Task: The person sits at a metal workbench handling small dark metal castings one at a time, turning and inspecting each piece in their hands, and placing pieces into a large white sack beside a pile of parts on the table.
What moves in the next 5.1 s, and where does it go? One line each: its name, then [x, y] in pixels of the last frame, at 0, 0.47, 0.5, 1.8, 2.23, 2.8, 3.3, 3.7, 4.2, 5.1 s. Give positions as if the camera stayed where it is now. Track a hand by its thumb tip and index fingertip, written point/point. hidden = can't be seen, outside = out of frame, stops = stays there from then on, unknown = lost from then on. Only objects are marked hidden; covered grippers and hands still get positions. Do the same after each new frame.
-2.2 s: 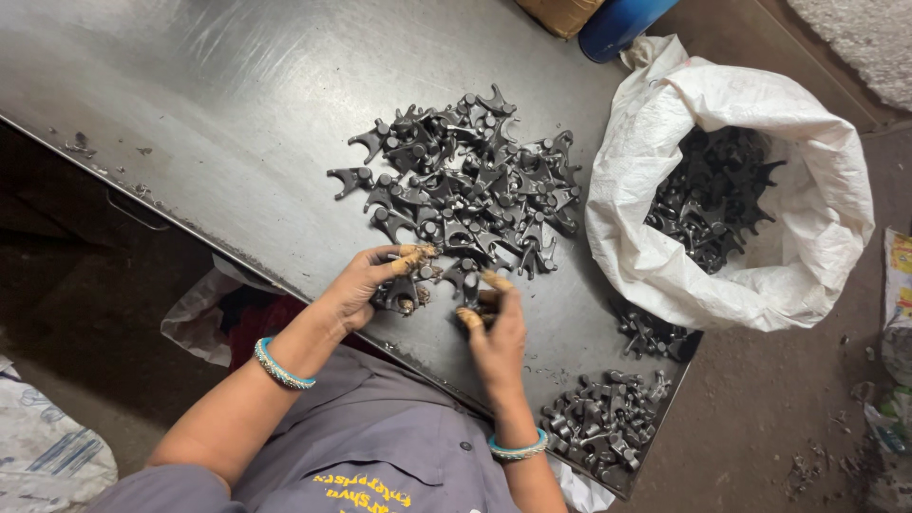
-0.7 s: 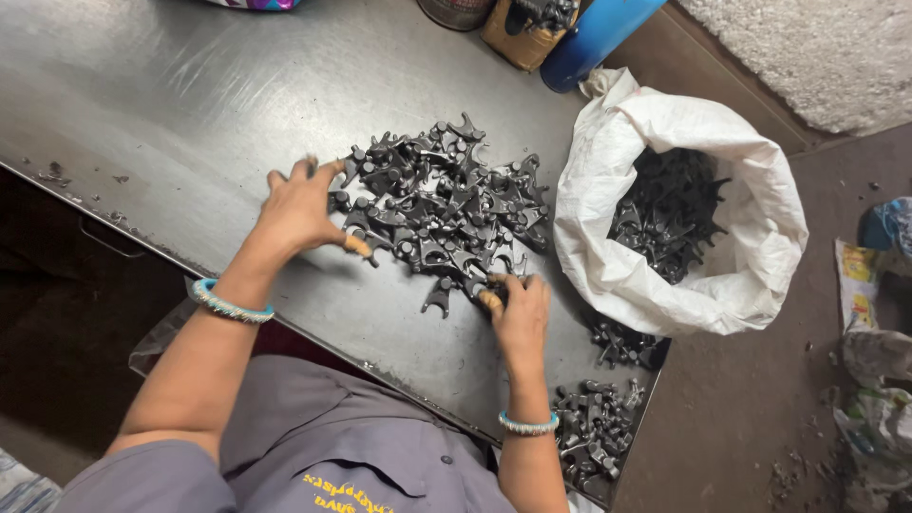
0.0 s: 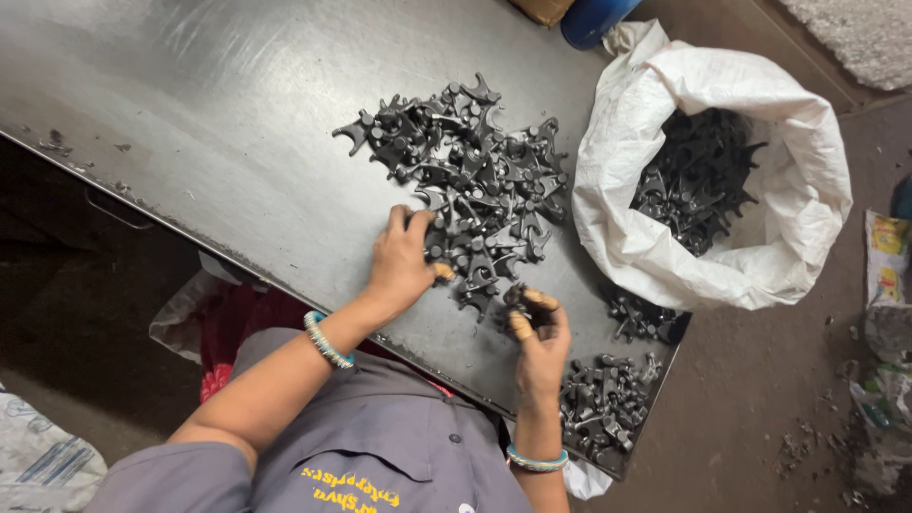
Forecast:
handful of dark metal fork castings: hidden hidden hidden [451, 332] [426, 300] [442, 318] [426, 298] [453, 325] [447, 313] [452, 234]
dark metal fork casting: hidden hidden hidden hidden hidden [505, 284] [526, 325] [492, 320] hidden hidden
dark metal fork casting: hidden hidden hidden hidden hidden hidden [512, 272] [512, 272] [535, 280] hidden
left hand: [443, 266]/[432, 210] [487, 317]/[478, 296] [489, 318]/[482, 301] [476, 303]/[479, 317] [436, 258]/[451, 280] [457, 279]/[475, 295] [447, 283]/[457, 278] [462, 283]/[484, 296] [462, 269]/[477, 283] [487, 244]/[483, 225]
right hand: [511, 312]/[529, 292] [526, 326]/[537, 298] [525, 327]/[535, 302] [531, 331]/[530, 315] [517, 316]/[521, 309] [494, 297]/[513, 275] [513, 322]/[529, 318] [522, 309]/[525, 299] [518, 296]/[543, 276] [517, 271]/[535, 265]

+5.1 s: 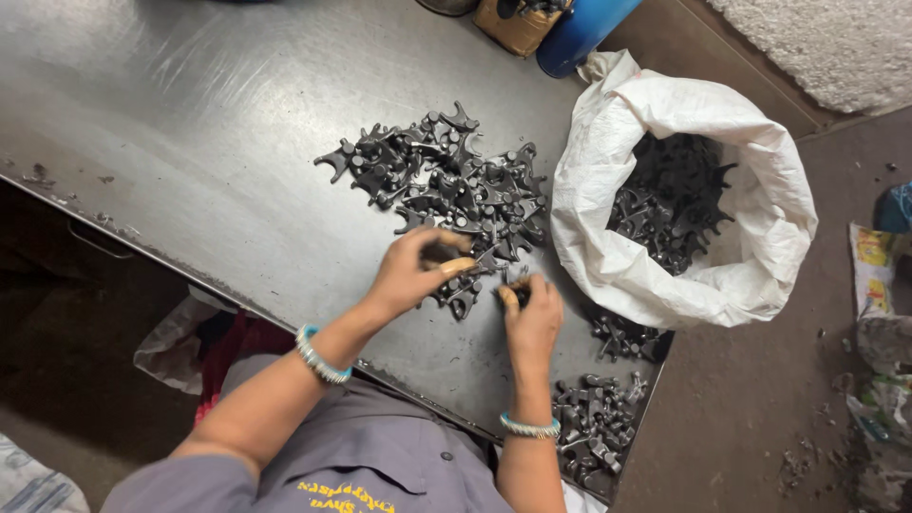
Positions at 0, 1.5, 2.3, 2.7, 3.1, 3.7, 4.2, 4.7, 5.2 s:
handful of dark metal fork castings: [436, 256] [409, 319] [395, 304] [398, 324] [436, 341] [418, 334] [395, 312] [423, 350] [417, 345]
dark metal fork casting: hidden [506, 328] [518, 345] [518, 337] hidden hidden hidden hidden hidden
dark metal fork casting: hidden [466, 327] [466, 327] [466, 327] [483, 341] [494, 331] hidden hidden hidden
dark metal fork casting: hidden hidden hidden hidden hidden hidden [460, 303] [515, 339] [529, 337]
left hand: [470, 266]/[467, 247] [431, 291]/[435, 292] [417, 297]/[410, 267] [423, 313]/[421, 286] [441, 308]/[452, 319] [439, 303]/[455, 302] [418, 296]/[429, 283] [448, 345]/[460, 328] [439, 335]/[453, 318]
right hand: [504, 291]/[521, 285] [497, 331]/[510, 313] [501, 350]/[520, 332] [507, 343]/[524, 325] [491, 356]/[505, 326] [496, 345]/[507, 323] [444, 315]/[472, 286] [507, 343]/[522, 326] [509, 340]/[531, 322]

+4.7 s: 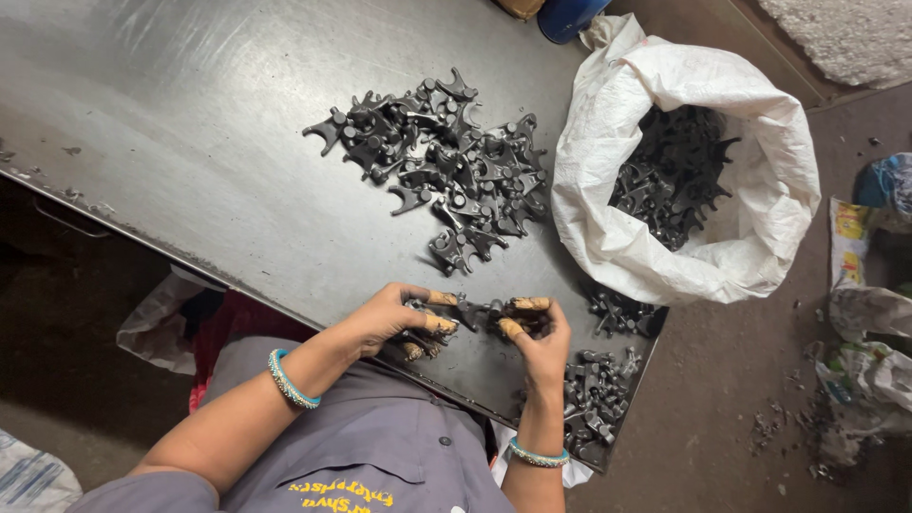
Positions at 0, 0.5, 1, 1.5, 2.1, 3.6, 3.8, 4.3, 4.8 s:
handful of dark metal fork castings: [419, 328] [414, 324] [443, 321] [402, 284] [690, 177] hidden hidden hidden hidden
dark metal fork casting: hidden hidden hidden hidden hidden [511, 314] [449, 288] hidden hidden
left hand: [444, 324]/[456, 305] [436, 313]/[448, 296] [446, 286]/[469, 296] [403, 243]/[423, 253] [693, 177]/[691, 143] [451, 294]/[448, 268] [444, 271]/[453, 263] [435, 270]/[441, 272] [424, 269]/[429, 263]
right hand: [503, 319]/[517, 302] [504, 317]/[527, 298] [517, 310]/[527, 289] [464, 317]/[485, 296] [695, 242]/[729, 234] [532, 312]/[526, 303] [484, 292]/[494, 271] [493, 310]/[510, 289] [454, 289]/[469, 257]

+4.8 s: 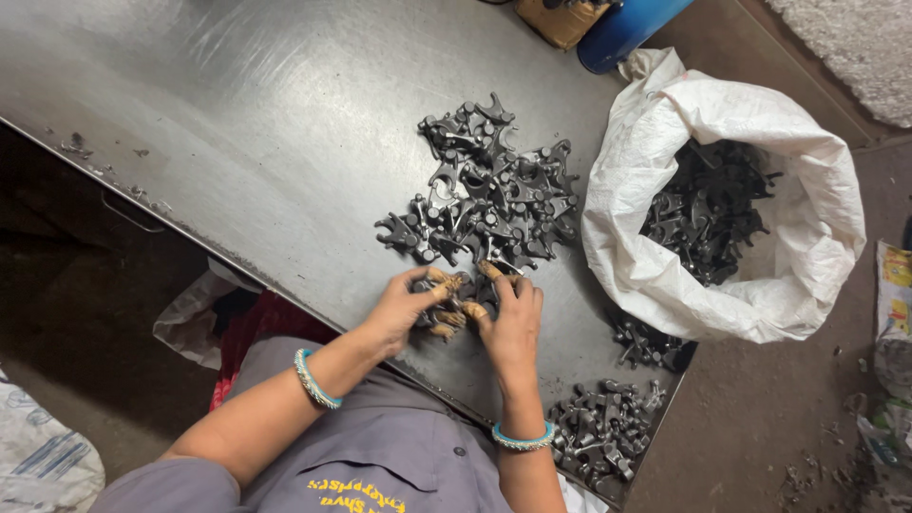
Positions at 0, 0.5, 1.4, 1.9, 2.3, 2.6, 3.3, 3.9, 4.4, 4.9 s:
handful of dark metal fork castings: [436, 302] [457, 316] [473, 309] hidden hidden hidden hidden hidden hidden hidden
dark metal fork casting: [482, 291] [506, 317] hidden hidden hidden hidden hidden hidden hidden hidden
dark metal fork casting: hidden hidden [545, 322] [592, 259] [502, 321] [511, 329] [485, 323] hidden hidden hidden
handful of dark metal fork castings: [405, 232] [405, 232] [405, 232] [405, 232] [410, 235] [424, 245] [452, 306] [422, 281] [415, 232] [467, 296]
left hand: [448, 284]/[454, 279] [477, 306]/[483, 299] [477, 273]/[492, 278] [634, 223]/[635, 172] [411, 274]/[428, 196] [414, 276]/[430, 216] [457, 287]/[471, 280] [423, 236]/[441, 261] [418, 199]/[431, 222] [496, 254]/[495, 283]
right hand: [477, 306]/[494, 275] [518, 333]/[529, 312] [563, 320]/[566, 302] [580, 264]/[600, 243] [512, 306]/[519, 296] [504, 339]/[520, 313] [507, 325]/[518, 310] [503, 303]/[511, 277] unknown

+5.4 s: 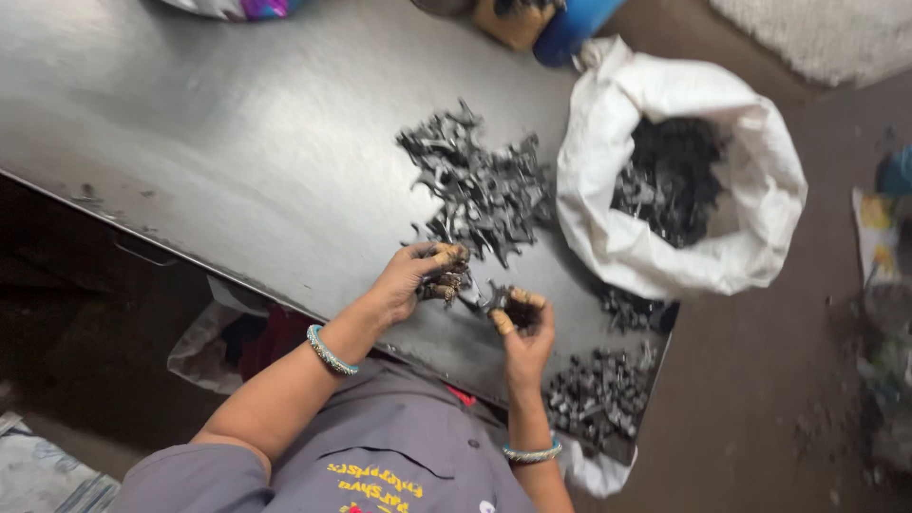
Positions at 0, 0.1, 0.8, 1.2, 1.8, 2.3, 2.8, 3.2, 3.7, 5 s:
handful of dark metal fork castings: [442, 276] [451, 285] [461, 313] [460, 316] [429, 263] [411, 262] [459, 283] [441, 266] [447, 275] hidden
dark metal fork casting: [506, 304] [504, 305] [498, 322] [495, 315] hidden hidden hidden hidden hidden hidden
dark metal fork casting: hidden hidden hidden hidden [479, 302] [545, 313] [527, 292] hidden hidden hidden
dark metal fork casting: hidden hidden hidden hidden hidden hidden hidden [499, 292] [518, 313] hidden
left hand: [450, 250]/[463, 250] [464, 266]/[471, 264] [482, 303]/[489, 299] [478, 299]/[488, 290] [436, 231]/[444, 232] [434, 270]/[413, 251] [477, 255]/[477, 263] [438, 217]/[467, 238] [438, 227]/[475, 249] [684, 176]/[680, 112]
right hand: [495, 305]/[516, 289] [503, 313]/[524, 294] [496, 332]/[507, 314] [502, 330]/[522, 308] [476, 313]/[491, 288] [567, 308]/[553, 299] [543, 295]/[546, 287] [499, 307]/[507, 278] [504, 322]/[519, 304] [673, 225]/[707, 214]

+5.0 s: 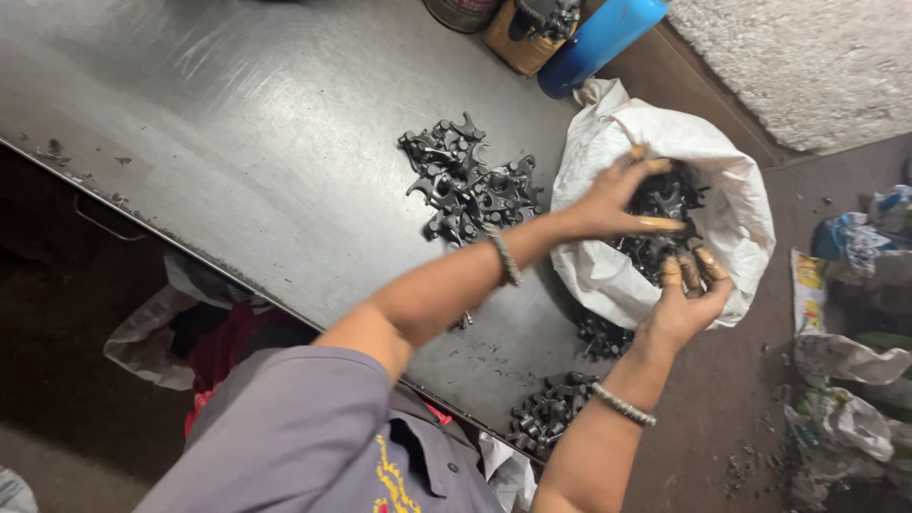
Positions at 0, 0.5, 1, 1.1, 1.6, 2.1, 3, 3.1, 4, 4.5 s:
cluster of dark metal fork castings: [423, 150] [431, 160] [430, 229] [426, 233] hidden hidden hidden hidden hidden hidden
dark metal fork casting: hidden [481, 313] [516, 330] [518, 330] hidden hidden hidden hidden hidden hidden
handful of dark metal fork castings: hidden hidden hidden hidden [423, 290] [435, 301] [424, 311] [437, 311] [428, 284] [612, 230]
dark metal fork casting: hidden hidden hidden hidden [463, 289] [506, 309] hidden hidden hidden hidden
dark metal fork casting: hidden hidden hidden hidden hidden hidden hidden hidden [473, 309] [636, 262]
left hand: [667, 216]/[669, 157] [442, 183]/[440, 157] [434, 259]/[427, 221] [432, 263]/[430, 229] [440, 258]/[447, 267] [457, 296]/[448, 265] [442, 313]/[430, 314] [455, 313]/[439, 314] [433, 252]/[441, 263] [615, 213]/[617, 197]
right hand: [650, 262]/[682, 255] [468, 323]/[480, 302] [525, 347]/[531, 320] [529, 344]/[533, 318] [452, 298]/[481, 272] [520, 313]/[519, 304] [496, 332]/[518, 314] [520, 335]/[531, 320] [458, 307]/[480, 300] [613, 271]/[636, 267]

